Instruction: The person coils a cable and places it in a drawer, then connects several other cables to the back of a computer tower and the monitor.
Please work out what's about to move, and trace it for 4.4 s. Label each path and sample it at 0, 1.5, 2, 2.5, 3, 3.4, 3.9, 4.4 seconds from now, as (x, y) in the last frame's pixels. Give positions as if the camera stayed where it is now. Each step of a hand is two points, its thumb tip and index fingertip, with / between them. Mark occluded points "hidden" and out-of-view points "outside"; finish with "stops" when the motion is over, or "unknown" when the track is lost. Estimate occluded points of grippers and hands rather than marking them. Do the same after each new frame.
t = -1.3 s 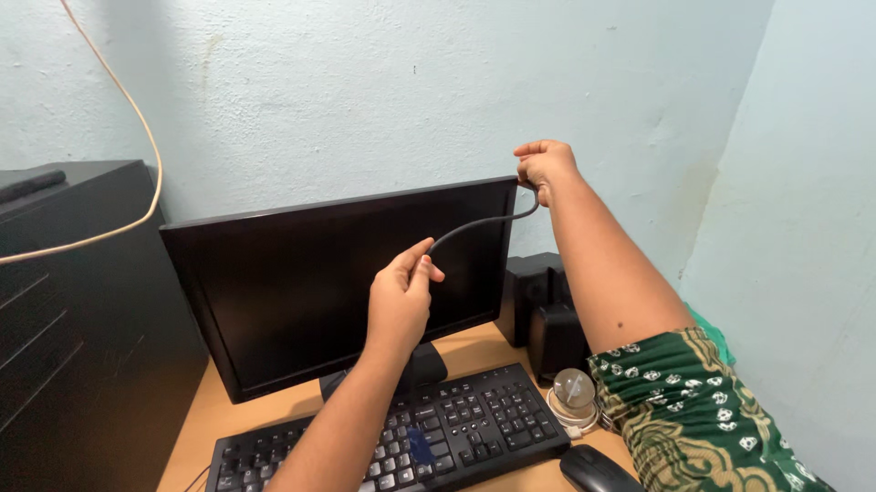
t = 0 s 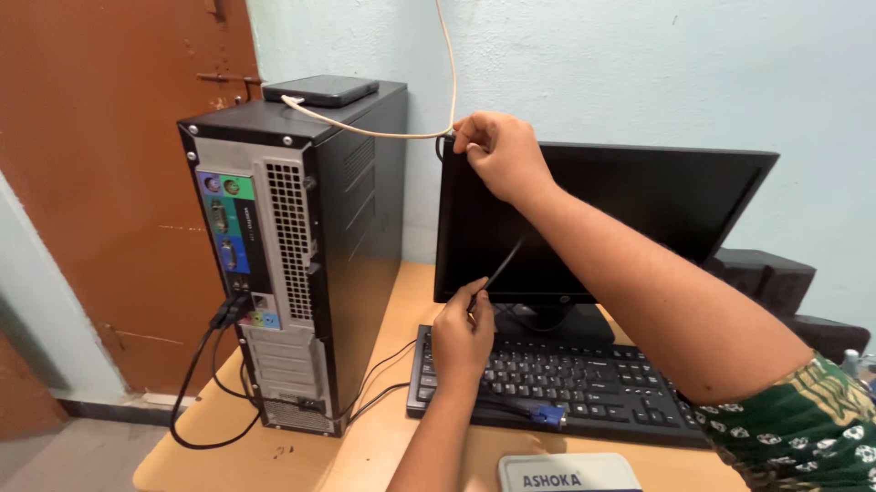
black VGA cable with blue plug: (501, 267) (427, 291) (419, 297) (479, 300) (472, 300) (461, 300) (525, 276) (670, 262)
white and blue Ashoka stamp pad: (569, 478) (569, 478) (569, 478) (569, 478) outside (671, 380) (724, 392) (724, 392)
left hand: (484, 295)/(484, 283) (417, 276)/(424, 280) (437, 276)/(445, 271) (501, 305)/(491, 301) (485, 299)/(475, 293) (472, 298)/(463, 293) (547, 275)/(534, 267) (670, 224)/(668, 217)
right hand: (473, 149)/(463, 147) (566, 338)/(556, 316) (573, 344)/(575, 336) (672, 329)/(666, 327) outside (695, 437)/(661, 373) (593, 331)/(608, 320) (719, 278)/(718, 278)

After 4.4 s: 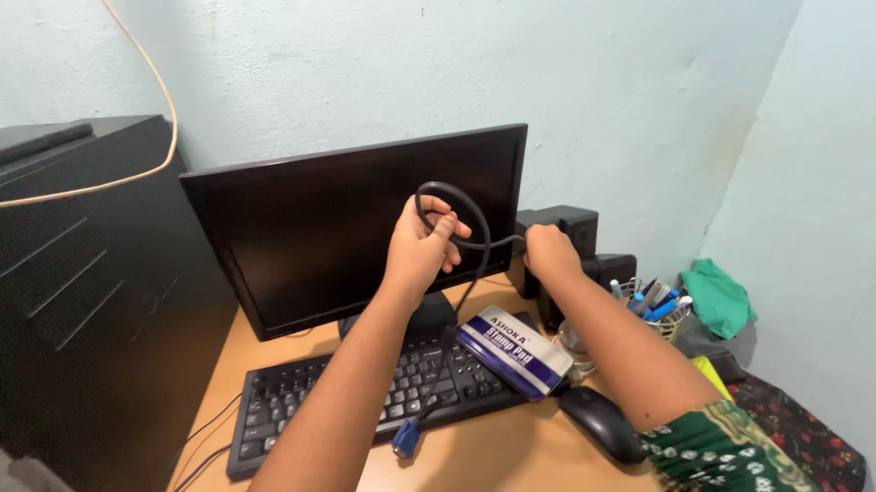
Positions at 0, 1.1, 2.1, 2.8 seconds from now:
black VGA cable with blue plug: (479, 246) (363, 269) (238, 404) (307, 318)
left hand: (449, 216)/(447, 210) (335, 284)/(347, 277) (182, 397)/(117, 369) (267, 387)/(247, 388)
right hand: (534, 245)/(534, 245) (307, 148)/(294, 119) (135, 324)/(114, 300) (450, 215)/(386, 217)

